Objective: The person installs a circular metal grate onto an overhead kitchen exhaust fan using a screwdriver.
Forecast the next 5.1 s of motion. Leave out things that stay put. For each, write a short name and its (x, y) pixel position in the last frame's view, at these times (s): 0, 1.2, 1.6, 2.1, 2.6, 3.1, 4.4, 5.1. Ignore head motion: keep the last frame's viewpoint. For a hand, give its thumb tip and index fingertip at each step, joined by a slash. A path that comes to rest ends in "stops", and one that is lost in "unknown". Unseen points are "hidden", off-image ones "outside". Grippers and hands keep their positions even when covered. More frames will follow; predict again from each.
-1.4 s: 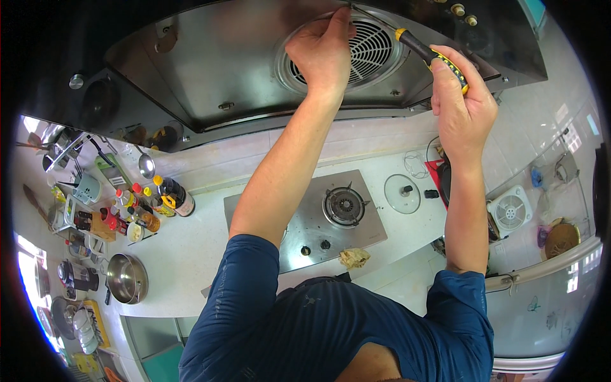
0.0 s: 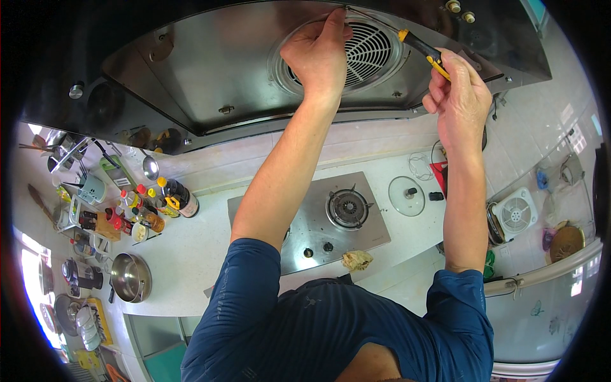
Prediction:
black and yellow screwdriver: (416, 44) (398, 48) (382, 55) (381, 58) (386, 52) (390, 53) (400, 56) (394, 53)
left hand: (336, 13)/(342, 23) (336, 14)/(342, 23) (337, 16)/(342, 24) (342, 17)/(349, 27) (344, 17)/(353, 29) (345, 17)/(355, 28) (351, 21)/(361, 31) (349, 21)/(360, 31)
right hand: (449, 55)/(434, 55) (410, 72)/(424, 53) (392, 87)/(397, 64) (395, 94)/(387, 73) (387, 77)/(407, 61) (391, 80)/(415, 62) (405, 78)/(426, 73) (402, 75)/(422, 71)

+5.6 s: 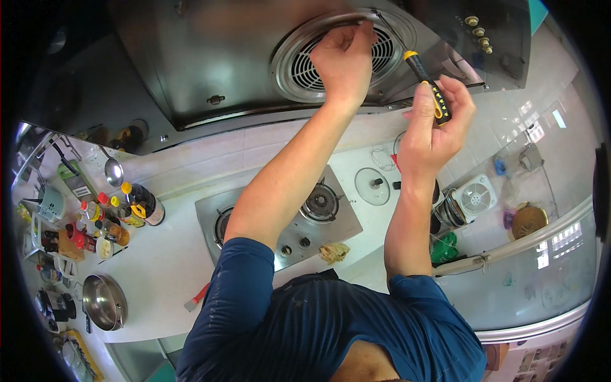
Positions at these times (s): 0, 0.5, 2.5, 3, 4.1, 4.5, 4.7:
black and yellow screwdriver: (416, 65) (408, 69) (407, 67) (402, 68) stops
circular metal grate: (341, 55) (340, 56) (348, 50) (347, 51) (332, 57) (315, 53) (313, 54)
left hand: (366, 25)/(370, 35) (363, 27)/(365, 33) (339, 19)/(352, 24) (346, 18)/(357, 24) (353, 27)/(356, 32) (338, 37)/(310, 29) (332, 37)/(297, 26)
right hand: (420, 84)/(436, 83) (403, 85)/(424, 82) (401, 89)/(421, 86) (393, 91)/(415, 85) (398, 85)/(417, 80) stops

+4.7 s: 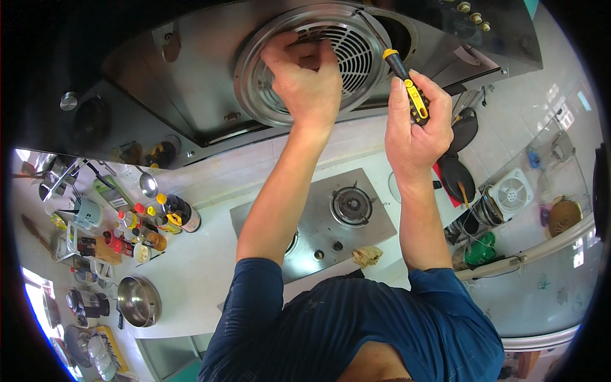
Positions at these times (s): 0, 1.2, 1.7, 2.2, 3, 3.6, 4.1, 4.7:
black and yellow screwdriver: (395, 63) (403, 63) (417, 65) (420, 65) (425, 61) (424, 60) (421, 61) (420, 56)
circular metal grate: (313, 63) (344, 66) (338, 59) (340, 60) (343, 60) (334, 64) (340, 64) (354, 65)
left hand: (328, 44)/(292, 39) (307, 63)/(293, 54) (318, 64)/(310, 53) (323, 67)/(315, 57) (327, 64)/(318, 55) (320, 66)/(307, 62) (317, 80)/(311, 86) (322, 89)/(317, 102)
right hand: (395, 82)/(415, 76) (403, 83)/(418, 78) (423, 87)/(442, 82) (427, 83)/(441, 79) (437, 82)/(451, 78) (443, 77)/(451, 76) (431, 81)/(439, 78) (433, 69)/(431, 80)

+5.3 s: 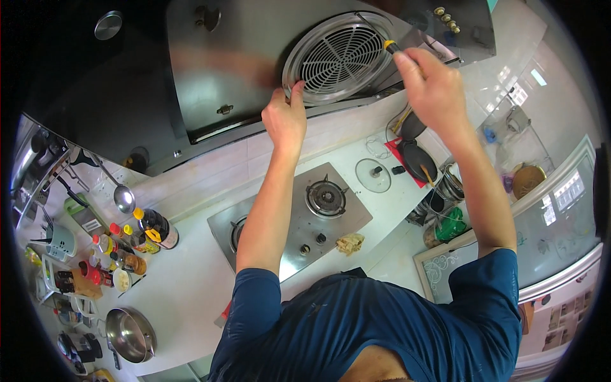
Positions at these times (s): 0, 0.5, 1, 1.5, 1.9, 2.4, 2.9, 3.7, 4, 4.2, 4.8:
black and yellow screwdriver: (393, 49) (393, 49) (390, 191) (388, 222) (393, 229) (396, 227) (397, 226) (392, 226) (392, 227) (392, 225) (393, 218)
circular metal grate: (341, 59) (339, 61) (329, 77) stops
small dark screw: hidden hidden hidden (358, 193) (358, 193) (358, 193) (358, 193) hidden hidden hidden (384, 169)
left hand: (300, 85)/(293, 96) (297, 87)/(289, 94) (290, 118)/(287, 126) (336, 219)/(336, 221) (353, 203)/(351, 203) (349, 199)/(348, 198) (346, 198)/(343, 198) (351, 199)/(349, 198) (353, 201)/(351, 200) (358, 199)/(356, 200) (383, 169)/(383, 161)
right hand: (397, 58)/(406, 51) (401, 50)/(389, 72) (390, 193)/(384, 201) (386, 225)/(386, 232) (393, 233)/(395, 240) (396, 229)/(394, 236) (397, 227)/(396, 234) (392, 229)/(391, 235) (392, 229)/(392, 235) (392, 228)/(392, 234) (393, 221)/(393, 227)

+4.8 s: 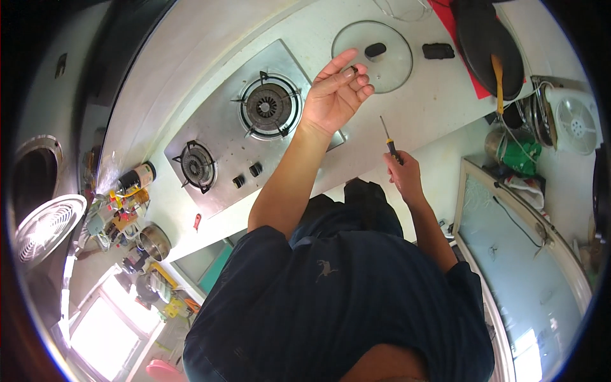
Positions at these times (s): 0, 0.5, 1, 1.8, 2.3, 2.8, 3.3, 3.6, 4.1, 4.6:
black and yellow screwdriver: (391, 146) (378, 139) (370, 139) (386, 155) (389, 160) (398, 161) (384, 145) (334, 144) (235, 208) (214, 233)
small dark screw: (354, 70) (330, 64) (307, 61) (363, 98) (363, 98) hidden hidden hidden hidden hidden
left hand: (346, 74)/(352, 52) (320, 72)/(320, 57) (294, 69)/(296, 58) (350, 108)/(351, 101) (325, 95)/(323, 92) (331, 97)/(329, 94) (333, 106)/(335, 103) (287, 132)/(292, 127) (193, 200)/(196, 197) (179, 219)/(180, 218)
right hand: (385, 155)/(386, 161) (373, 149)/(376, 155) (367, 151)/(370, 157) (380, 164)/(383, 173) (384, 168)/(386, 176) (392, 166)/(394, 174) (381, 151)/(385, 161) (341, 148)/(339, 159) (242, 214)/(249, 218) (218, 242)/(226, 236)

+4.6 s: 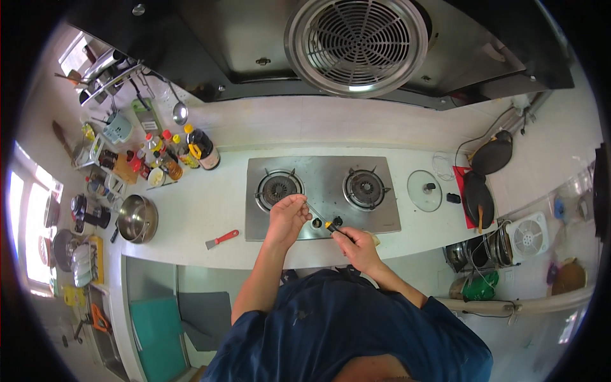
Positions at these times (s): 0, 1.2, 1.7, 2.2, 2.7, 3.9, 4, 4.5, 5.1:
black and yellow screwdriver: (331, 228) (345, 216) (340, 208) (342, 207) (344, 201) (391, 205) (390, 204) (382, 198) (388, 142)
circular metal grate: (357, 42) (357, 42) (357, 42) (357, 42) (357, 42) (369, 27) (369, 28) (383, 26) (371, 27)
small dark screw: hidden (319, 193) (319, 173) (324, 170) (326, 163) (385, 166) (385, 167) (376, 160) (390, 103)
left hand: (300, 199)/(305, 198) (311, 188)/(315, 190) (309, 176)/(318, 178) (312, 175)/(324, 175) (319, 176)/(328, 171) (342, 65)/(361, 59) (342, 62)/(367, 59) (349, 50)/(384, 41) (335, 62)/(378, 43)
right hand: (336, 235)/(334, 239) (350, 223)/(348, 225) (350, 217)/(345, 219) (353, 216)/(346, 215) (354, 211)/(348, 212) (397, 214)/(388, 213) (396, 213)/(388, 212) (390, 207)/(382, 211) (394, 154)/(384, 157)

